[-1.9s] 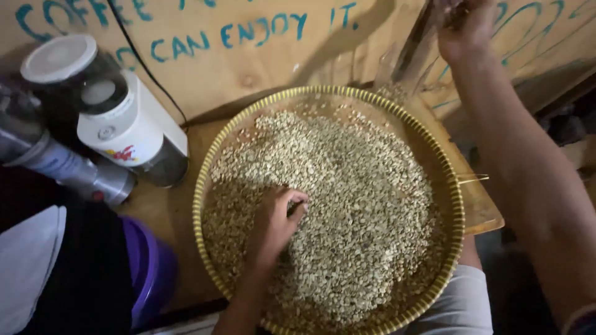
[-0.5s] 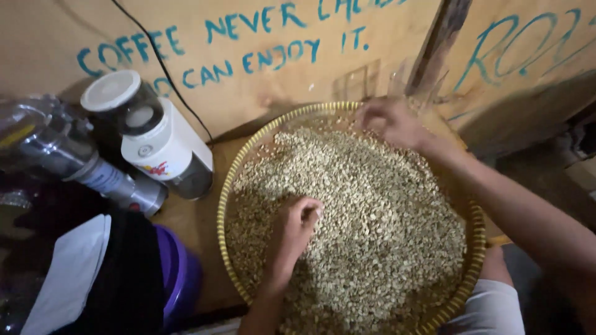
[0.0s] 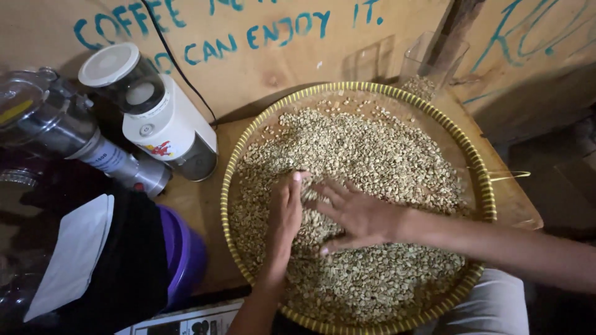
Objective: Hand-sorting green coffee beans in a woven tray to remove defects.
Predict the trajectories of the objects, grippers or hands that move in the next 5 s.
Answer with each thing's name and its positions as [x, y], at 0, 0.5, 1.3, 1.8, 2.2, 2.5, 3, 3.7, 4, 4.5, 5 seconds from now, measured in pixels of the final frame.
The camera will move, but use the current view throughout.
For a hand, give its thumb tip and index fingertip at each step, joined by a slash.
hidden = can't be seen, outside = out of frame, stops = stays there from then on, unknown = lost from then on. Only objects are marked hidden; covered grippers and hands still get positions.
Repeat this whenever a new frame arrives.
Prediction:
left hand: [293, 177]/[308, 174] [370, 252]/[327, 178] [322, 196]/[320, 176] [356, 306]/[312, 210] [302, 219]/[303, 157] [312, 197]/[318, 150] [310, 178]/[311, 153] [323, 139]/[310, 134] [332, 163]/[343, 172] [359, 260]/[323, 179] [310, 214]/[317, 173]
right hand: [322, 254]/[308, 206] [344, 192]/[322, 177] [358, 206]/[351, 188] [387, 281]/[375, 188] [376, 221]/[344, 150] [354, 194]/[327, 153] [356, 178]/[339, 172] [357, 154]/[359, 127] [352, 155]/[348, 135] [356, 230]/[326, 183] [364, 187]/[334, 172]

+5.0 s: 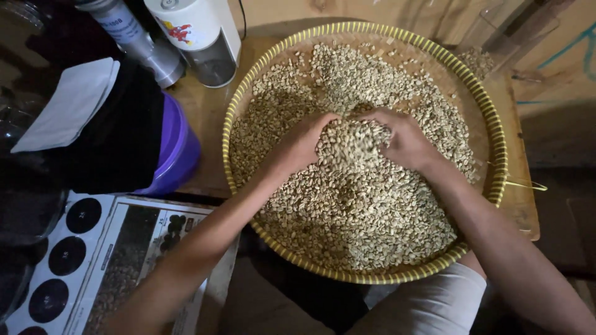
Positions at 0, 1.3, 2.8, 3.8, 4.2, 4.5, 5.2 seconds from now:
pile of green coffee beans: [352, 156] [343, 142] stops
left hand: [314, 156]/[335, 116] [331, 143]/[329, 134] [318, 136]/[319, 131] stops
right hand: [379, 145]/[354, 118] [335, 119]/[328, 111] [323, 179]/[316, 166] [340, 148]/[328, 153] [318, 172]/[308, 165] [316, 175]/[310, 167] [345, 140]/[334, 146]

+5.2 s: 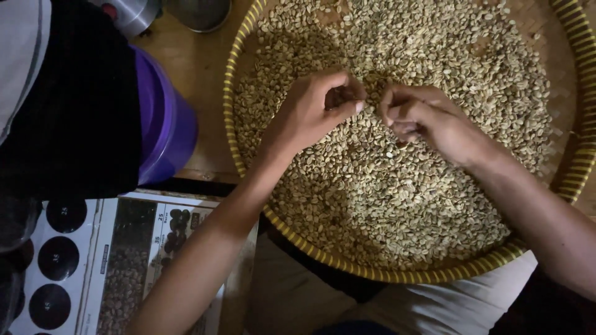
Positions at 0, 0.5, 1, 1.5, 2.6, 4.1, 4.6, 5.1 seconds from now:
left hand: [359, 107]/[359, 100] [358, 105]/[358, 98] [362, 105]/[359, 95] [352, 95]/[359, 91] [362, 115]/[355, 112] [370, 125]/[363, 113] [353, 187]/[356, 145] [354, 126]/[353, 117]
right hand: [396, 115]/[378, 122] [379, 168]/[374, 160] [392, 142]/[390, 147] [395, 102]/[405, 132] [384, 112]/[369, 124] [377, 132]/[376, 137] [400, 99]/[411, 127] [377, 146]/[373, 137]

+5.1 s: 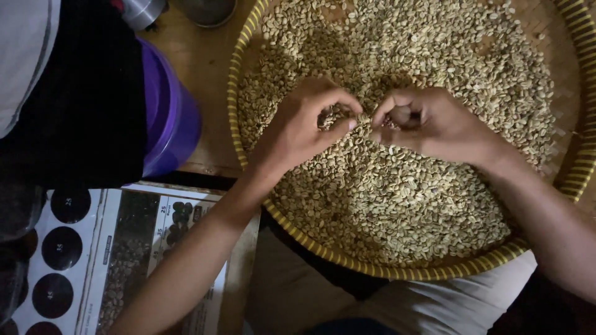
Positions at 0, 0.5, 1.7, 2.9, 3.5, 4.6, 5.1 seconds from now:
left hand: [357, 120]/[356, 111] [360, 127]/[355, 118] [363, 138]/[367, 124] [363, 145]/[365, 136] [359, 127]/[363, 120] [363, 134]/[363, 126] [363, 134]/[366, 124]
right hand: [379, 142]/[375, 132] [385, 127]/[379, 124] [411, 130]/[407, 146] [397, 151]/[383, 145] [386, 158]/[372, 142] [386, 127]/[385, 121] [387, 135]/[380, 127]

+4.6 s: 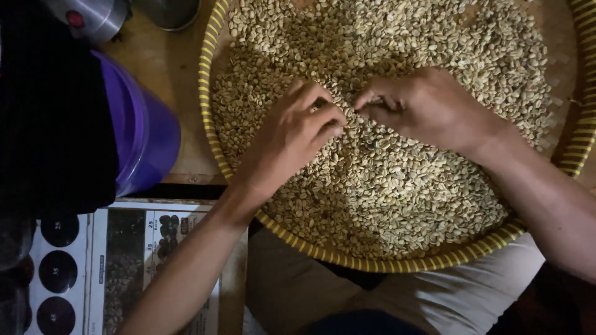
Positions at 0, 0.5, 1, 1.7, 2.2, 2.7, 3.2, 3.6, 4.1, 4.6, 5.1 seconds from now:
left hand: [339, 127]/[337, 118] [339, 127]/[339, 116] [346, 139]/[345, 128] [349, 153]/[347, 145] [338, 127]/[332, 120] [339, 128]/[335, 118] [341, 133]/[339, 125] [330, 124]/[334, 112] [338, 131]/[338, 122] [340, 139]/[342, 122] [334, 125]/[334, 115]
right hand: [360, 118]/[358, 111] [362, 126]/[354, 118] [374, 114]/[361, 116] [376, 152]/[357, 137] [370, 147]/[357, 135] [380, 119]/[361, 116] [378, 126]/[360, 120] [379, 119]/[361, 116] [372, 134]/[369, 129] [368, 139]/[357, 126] [366, 142]/[347, 129]

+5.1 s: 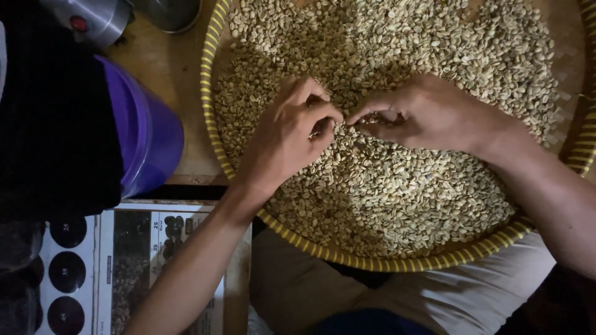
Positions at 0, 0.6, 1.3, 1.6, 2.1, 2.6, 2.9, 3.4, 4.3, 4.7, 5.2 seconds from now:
left hand: [335, 124]/[335, 114] [351, 147]/[342, 118] [340, 123]/[337, 109] [328, 107]/[332, 100] [332, 113]/[330, 102] [337, 129]/[334, 118] [337, 131]/[334, 119] [340, 133]/[335, 125] [345, 128]/[341, 123] [353, 129]/[345, 113] [359, 158]/[354, 135]
right hand: [368, 141]/[349, 129] [371, 146]/[359, 131] [377, 95]/[371, 96] [376, 103]/[369, 103] [368, 110]/[363, 110] [359, 135]/[350, 120] [356, 137]/[351, 128] [381, 87]/[380, 103] [380, 101]/[360, 117] [366, 135]/[365, 139] [383, 84]/[404, 117]

